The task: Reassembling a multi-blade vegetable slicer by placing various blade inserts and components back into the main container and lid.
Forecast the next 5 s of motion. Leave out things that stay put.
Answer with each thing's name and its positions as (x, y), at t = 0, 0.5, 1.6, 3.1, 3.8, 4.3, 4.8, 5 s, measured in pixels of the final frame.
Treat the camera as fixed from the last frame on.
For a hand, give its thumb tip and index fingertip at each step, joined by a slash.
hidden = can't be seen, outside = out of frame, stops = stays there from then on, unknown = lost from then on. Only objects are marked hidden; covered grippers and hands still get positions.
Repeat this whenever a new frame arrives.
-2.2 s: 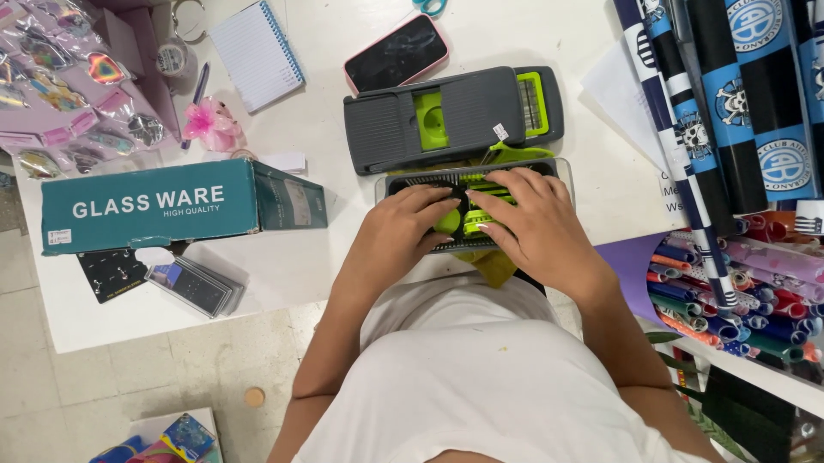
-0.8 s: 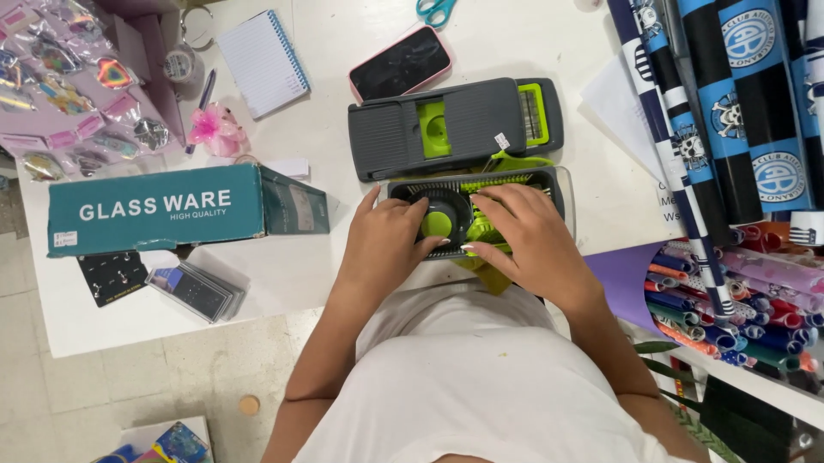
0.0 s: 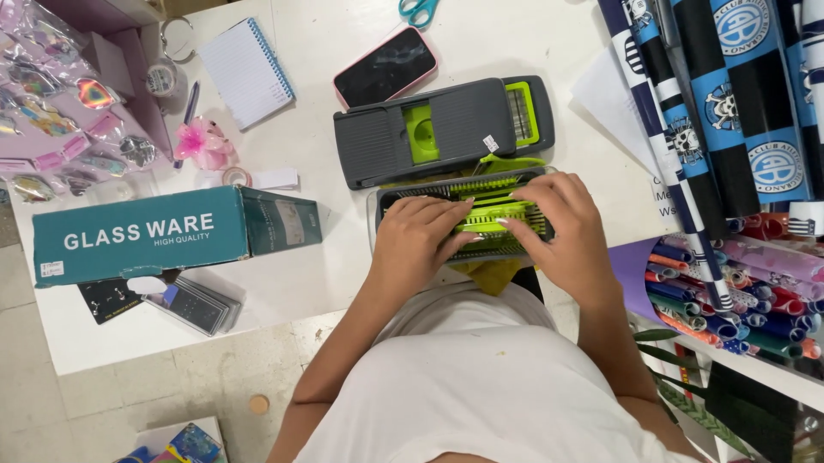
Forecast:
green square grid insert: (496, 219) (496, 229) (454, 212) (458, 212) (427, 197) (418, 193) (420, 197) (424, 197)
stack of green blade inserts: (493, 199) (495, 204) (508, 216) (513, 212) (492, 211) stops
left hand: (473, 235)/(471, 205) (444, 250)/(447, 214) (433, 212)/(427, 177) (435, 205)/(435, 180) (404, 202)/(395, 177) (393, 201)/(386, 178) (394, 201)/(386, 178) (400, 204)/(392, 179)
right hand: (504, 214)/(511, 193) (520, 229)/(516, 225) (514, 199)/(518, 177) (515, 221)/(510, 200) (511, 214)/(504, 207) (508, 198)/(507, 199) (502, 191)/(500, 191) (499, 191)/(498, 187)

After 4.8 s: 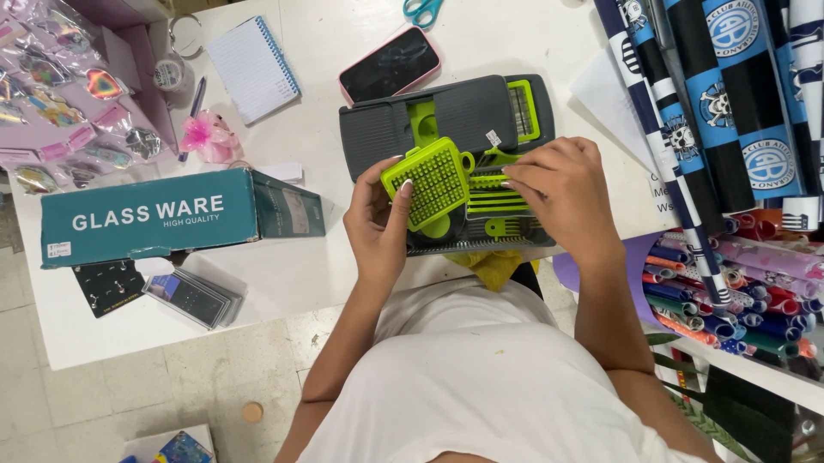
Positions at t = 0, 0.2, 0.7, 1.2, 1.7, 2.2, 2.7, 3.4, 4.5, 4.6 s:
gray slicer lid with green inserts: (445, 126) (445, 126) (445, 126) (445, 126) (445, 126) (445, 126) (445, 126) (448, 113) (447, 93) (448, 91)
green square grid insert: (427, 184) (431, 184) (466, 205) (501, 208) (497, 206) stops
green vegetable peeler: (502, 158) (502, 158) (502, 158) (502, 158) (502, 158) (502, 158) (502, 158) (512, 144) (525, 140) (510, 168)
stack of green blade inserts: (496, 197) (494, 196) (513, 200) hidden hidden hidden hidden hidden hidden hidden
left hand: (404, 184)/(396, 161) (409, 187)/(401, 163) (450, 196)/(444, 167) (482, 205)/(470, 156) (469, 233)/(474, 193) (469, 235)/(471, 187) (463, 192)/(470, 164) (437, 155)/(449, 68) (437, 141)/(429, 77) (439, 140)/(434, 88)
right hand: (508, 177)/(506, 177) (505, 178)/(504, 173) (513, 180)/(494, 169) (512, 227)/(519, 175) (529, 217)/(535, 178) (531, 216)/(534, 175) (533, 186)/(530, 146) (522, 129)/(512, 122) (564, 138)/(529, 115) (537, 167)/(508, 142)

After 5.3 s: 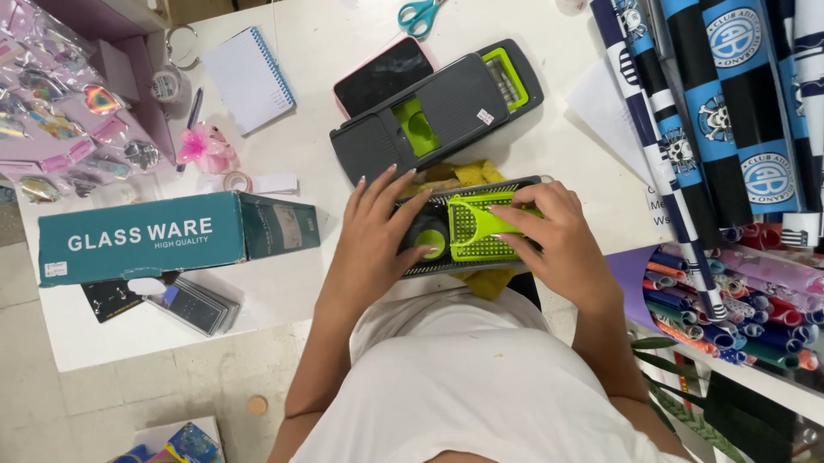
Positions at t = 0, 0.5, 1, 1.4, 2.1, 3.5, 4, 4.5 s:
green vegetable peeler: (494, 224) (425, 232) (426, 236) (426, 264) (426, 261) (428, 263) (440, 262) (455, 259)
left hand: (431, 248)/(431, 192) (395, 263)/(381, 218) (394, 234)/(393, 222) (400, 245)/(395, 211) (414, 268)/(410, 265) (406, 260)/(407, 257) (451, 292)/(433, 201) (448, 250)/(448, 243)
right hand: (502, 230)/(489, 211) (432, 230)/(415, 220) (434, 234)/(423, 227) (432, 259)/(429, 257) (445, 260)/(448, 262) (452, 257)/(457, 267) (489, 220)/(473, 206) (509, 195)/(508, 180)

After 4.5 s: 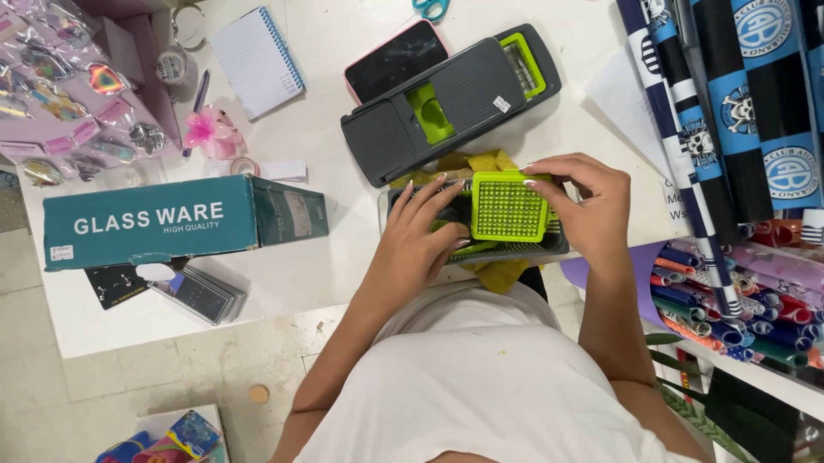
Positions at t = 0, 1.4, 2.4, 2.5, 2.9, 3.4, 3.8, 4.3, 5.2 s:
gray slicer lid with green inserts: (451, 104) (451, 104) (451, 104) (451, 104) (453, 101) (465, 103) (449, 83) (476, 75) (525, 204)
clear container with gray basket: (479, 221) (505, 262) (502, 215) stops
green square grid insert: (510, 206) (523, 266) (524, 210) (524, 210) (524, 210) (524, 210) (524, 210) (524, 210) hidden
left hand: (464, 239)/(465, 232) (485, 311)/(530, 241) (425, 163)/(408, 118) (427, 155)/(409, 104) (436, 159)/(430, 46) (449, 150)/(475, 12) (441, 124)/(418, 3) (468, 146)/(402, 17) (448, 286)/(461, 186)
right hand: (529, 183)/(529, 168) (539, 307)/(508, 223) (529, 211)/(534, 125) (530, 194)/(529, 107) (493, 119)/(458, 38) (536, 77)/outside (504, 127)/(495, 61) (559, 76)/(556, 23) (566, 251)/(673, 165)

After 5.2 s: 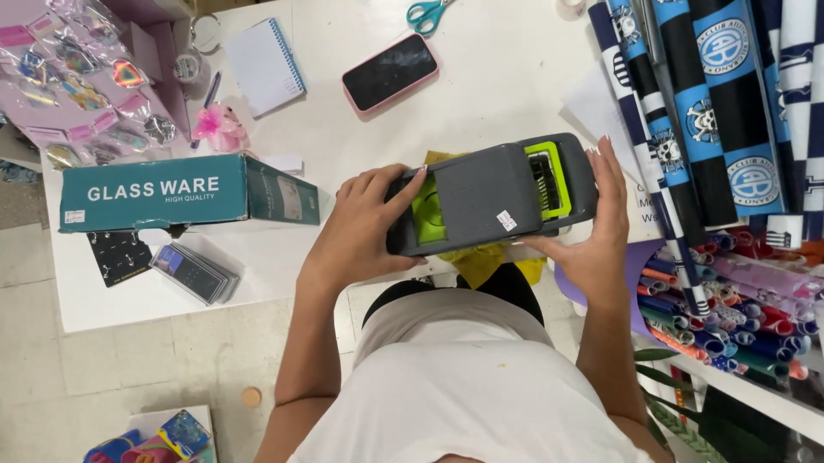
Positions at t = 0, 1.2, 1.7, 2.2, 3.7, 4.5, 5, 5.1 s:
gray slicer lid with green inserts: (491, 195) (486, 209) (478, 210) (469, 212) (477, 211) (505, 134) (487, 83) (485, 84)
clear container with gray basket: (487, 213) (484, 222) (478, 224) (467, 227) (476, 225) (501, 151) (483, 104) (481, 103)
left hand: (415, 265)/(428, 173) (393, 208)/(378, 168) (409, 233)/(378, 183) (376, 246)/(336, 194) (475, 210)/(475, 172) (507, 121)/(480, 110) (497, 44)/(469, 58) (499, 45)/(471, 63)
right hand: (519, 234)/(602, 154) (563, 215)/(592, 196) (552, 211)/(593, 179) (469, 260)/(512, 212) (456, 254)/(455, 239) (488, 154)/(480, 156) (445, 135)/(444, 86) (442, 136)/(451, 88)

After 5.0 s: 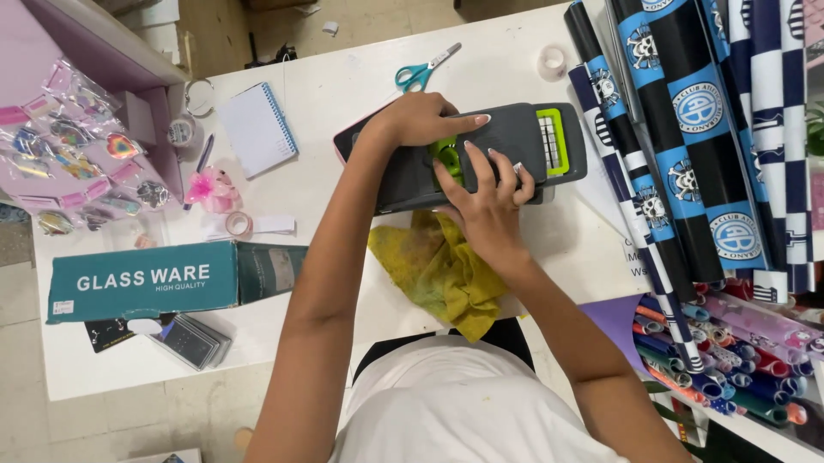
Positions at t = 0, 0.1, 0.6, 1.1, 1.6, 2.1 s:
gray slicer lid with green inserts: (474, 156) (472, 155) (473, 174) (478, 175) (488, 175) (488, 175)
clear container with gray basket: (471, 175) (470, 173) (470, 188) (475, 187) (486, 186) (486, 186)
left hand: (482, 123)/(456, 128) (484, 124)/(458, 131) (493, 145)/(477, 142) (493, 169)/(494, 127) (462, 225)/(506, 141) (471, 232)/(498, 149)
right hand: (435, 204)/(432, 164) (432, 202)/(439, 164) (447, 208)/(461, 173) (443, 232)/(485, 179) (549, 199)/(596, 172) (541, 201)/(577, 168)

